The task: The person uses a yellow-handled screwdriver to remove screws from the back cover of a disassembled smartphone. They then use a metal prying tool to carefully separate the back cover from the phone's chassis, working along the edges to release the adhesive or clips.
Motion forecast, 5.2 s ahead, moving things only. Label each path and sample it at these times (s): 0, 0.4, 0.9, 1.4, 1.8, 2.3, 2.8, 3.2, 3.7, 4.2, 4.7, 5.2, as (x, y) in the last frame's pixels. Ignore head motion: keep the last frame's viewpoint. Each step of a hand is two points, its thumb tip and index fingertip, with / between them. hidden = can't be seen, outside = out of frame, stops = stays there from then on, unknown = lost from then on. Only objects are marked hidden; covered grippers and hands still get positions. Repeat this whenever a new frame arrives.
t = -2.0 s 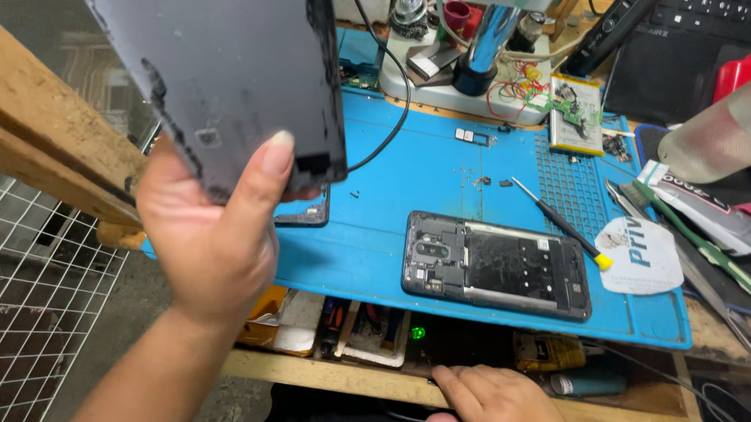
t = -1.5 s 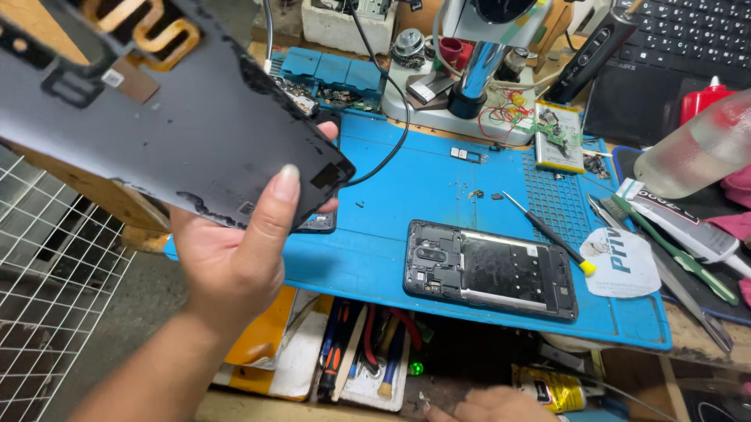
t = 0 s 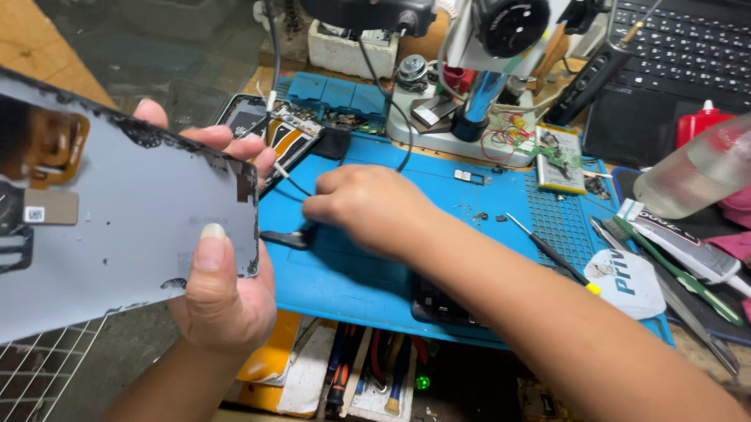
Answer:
gray phone back cover: (100, 205) (150, 177) (326, 186) (318, 180) (316, 178) (331, 189) (335, 199) (336, 206) (306, 230) (298, 237) (297, 243) (297, 246)
black rotary tool with metal shaft: (589, 82) (589, 82) (589, 82) (589, 82) (589, 82) (585, 68) (545, 239) (508, 399) (494, 405) (487, 412) stops
black plastic phone midframe: (305, 190) (286, 201) stops
left hand: (214, 236)/(157, 127) (254, 227)/(243, 131) (342, 225)/(383, 188) (337, 216)/(375, 181) (335, 211)/(373, 180) (342, 223)/(382, 185) (377, 256)/(397, 181) (348, 225)/(394, 178) (243, 290)/(366, 191) (233, 291)/(358, 195) (230, 302)/(357, 195) (226, 313)/(363, 198)
right hand: (331, 221)/(315, 218) (415, 217)/(391, 204) (689, 173)/(692, 158) outside outside (567, 60)/(609, 35) (634, 230)/(700, 169) outside/(499, 365) outside/(461, 378) outside/(440, 384) stops

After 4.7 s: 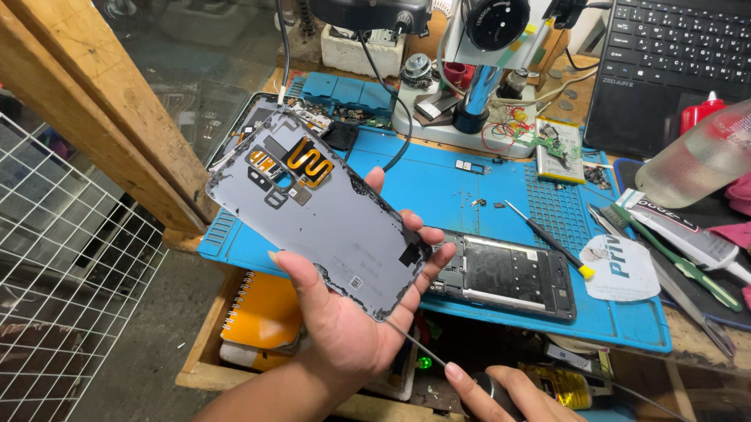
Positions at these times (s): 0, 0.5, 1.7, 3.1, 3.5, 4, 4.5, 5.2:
gray phone back cover: (322, 216) (322, 216) (284, 243) (293, 236) (286, 236) (269, 304) (279, 333) (275, 342)
black rotary tool with metal shaft: (493, 394) (489, 392) (487, 398) (486, 397) (486, 400) (507, 402) (495, 401) (486, 402)
left hand: (266, 260)/(374, 177) (264, 266)/(379, 179) (263, 299)/(351, 192) (269, 281)/(364, 188) (262, 288)/(356, 186) (318, 295)/(299, 200) (377, 288)/(369, 235) (360, 292)/(357, 235)
right hand: (476, 408)/(450, 364) (474, 409)/(450, 368) (475, 416)/(450, 373) (474, 413)/(446, 370) (472, 419)/(448, 381) (511, 396)/(502, 364) (498, 417)/(474, 374) (480, 417)/(464, 371)

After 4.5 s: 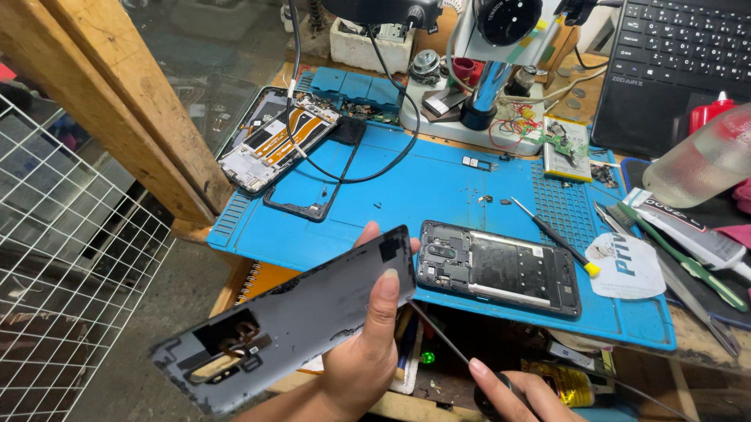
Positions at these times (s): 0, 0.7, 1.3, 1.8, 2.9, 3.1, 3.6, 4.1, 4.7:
gray phone back cover: (291, 322) (287, 330) (294, 339) (300, 344) (300, 333) (299, 330) (301, 333) (307, 271) (365, 269)
black rotary tool with metal shaft: (500, 396) (492, 398) (496, 396) (497, 399) (499, 397) (488, 405) (501, 397) (510, 404) (530, 406)
left hand: (387, 280)/(379, 229) (371, 283)/(367, 228) (373, 288)/(367, 233) (378, 290)/(373, 235) (355, 310)/(366, 231) (356, 306)/(368, 230) (357, 309)/(366, 231) (381, 293)/(387, 217) (383, 363)/(434, 298)
right hand: (502, 414)/(479, 370) (484, 412)/(470, 366) (481, 411)/(467, 362) (484, 411)/(468, 363) (489, 409)/(469, 369) (486, 410)/(460, 378) (494, 408)/(470, 373) (505, 415)/(478, 383) outside/(521, 362)

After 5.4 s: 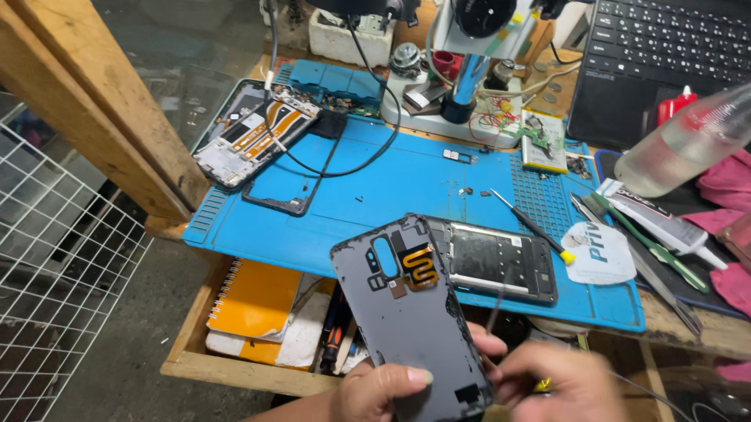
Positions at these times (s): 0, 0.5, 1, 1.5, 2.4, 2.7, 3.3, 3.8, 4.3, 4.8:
gray phone back cover: (411, 322) (437, 332) (446, 346) (385, 319) (263, 251) (240, 267) (310, 265) (315, 259) (341, 261) (394, 283)
black rotary tool with metal shaft: (490, 393) (502, 349) (481, 374) (456, 403) (467, 387) (457, 398) (451, 397) (461, 396) (466, 397) (507, 396)
left hand: (416, 375)/(479, 343) (449, 387)/(498, 336) (455, 400)/(500, 349) (409, 371)/(459, 309) (228, 319)/(338, 208) (193, 360)/(309, 207) (244, 308)/(377, 221) (250, 300)/(381, 224) (276, 287)/(400, 233) (337, 271)/(435, 282)
right hand: (511, 383)/(506, 355) (536, 282)/(522, 273) (548, 274)/(530, 272) (509, 421)/(510, 415) (475, 409)/(467, 340) (459, 415)/(444, 372) (458, 415)/(433, 371) (462, 410)/(445, 374) (461, 412)/(444, 368) (500, 404)/(498, 371)

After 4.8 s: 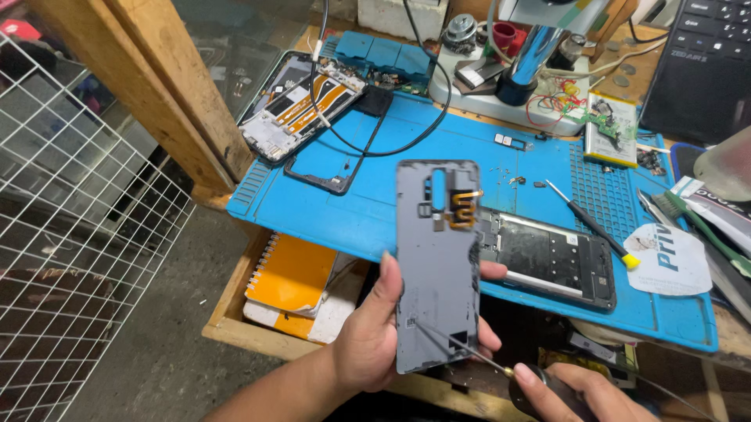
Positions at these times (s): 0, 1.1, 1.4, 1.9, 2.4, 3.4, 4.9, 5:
gray phone back cover: (438, 267) (465, 325) (466, 329) (469, 328) (470, 330) (472, 331) (415, 302) (426, 330)
black rotary tool with metal shaft: (547, 394) (567, 405) (569, 407) (575, 396) (573, 406) (585, 401) (539, 412) (525, 402)
left hand: (379, 250)/(481, 270) (430, 283)/(491, 316) (433, 284)/(493, 321) (431, 289)/(493, 333) (437, 290)/(499, 327) (437, 288)/(498, 319) (441, 347)/(435, 236) (463, 375)/(463, 270)
right hand: (534, 399)/(535, 365) (571, 408)/(557, 368) (554, 405)/(567, 380) (568, 405)/(566, 382) (558, 410)/(559, 380) (580, 401)/(578, 375) (538, 421)/(508, 380) (545, 416)/(506, 374)

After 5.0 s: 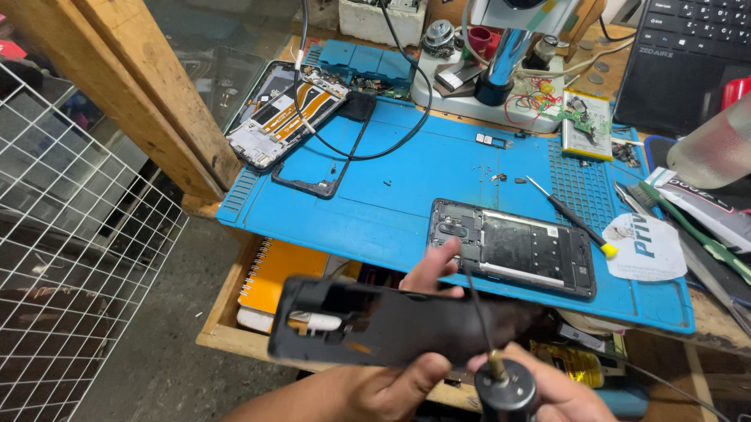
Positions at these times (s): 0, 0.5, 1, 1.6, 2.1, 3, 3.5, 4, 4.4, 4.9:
gray phone back cover: (405, 326) (370, 250) (364, 252) (368, 252) (370, 261) (377, 270) (398, 272) (299, 263) (299, 255) (304, 252)
black rotary tool with metal shaft: (507, 393) (532, 361) (509, 373) (513, 370) (540, 356) (558, 359) (501, 369) (517, 400) (504, 402) (506, 403)
left hand: (441, 367)/(439, 266) (363, 294)/(389, 254) (362, 296)/(383, 250) (365, 296)/(385, 249) (365, 303)/(393, 266) (351, 310)/(356, 238) (396, 337)/(427, 260) (349, 293)/(347, 196) (311, 270)/(350, 197) (317, 268)/(355, 196)
right hand: (530, 407)/(492, 368) (520, 380)/(517, 330) (492, 394)/(484, 353) (493, 388)/(492, 350) (523, 375)/(522, 326) (546, 386)/(553, 333) (531, 374)/(480, 329) (532, 411)/(515, 352) (525, 402)/(499, 366) (528, 402)/(501, 369)

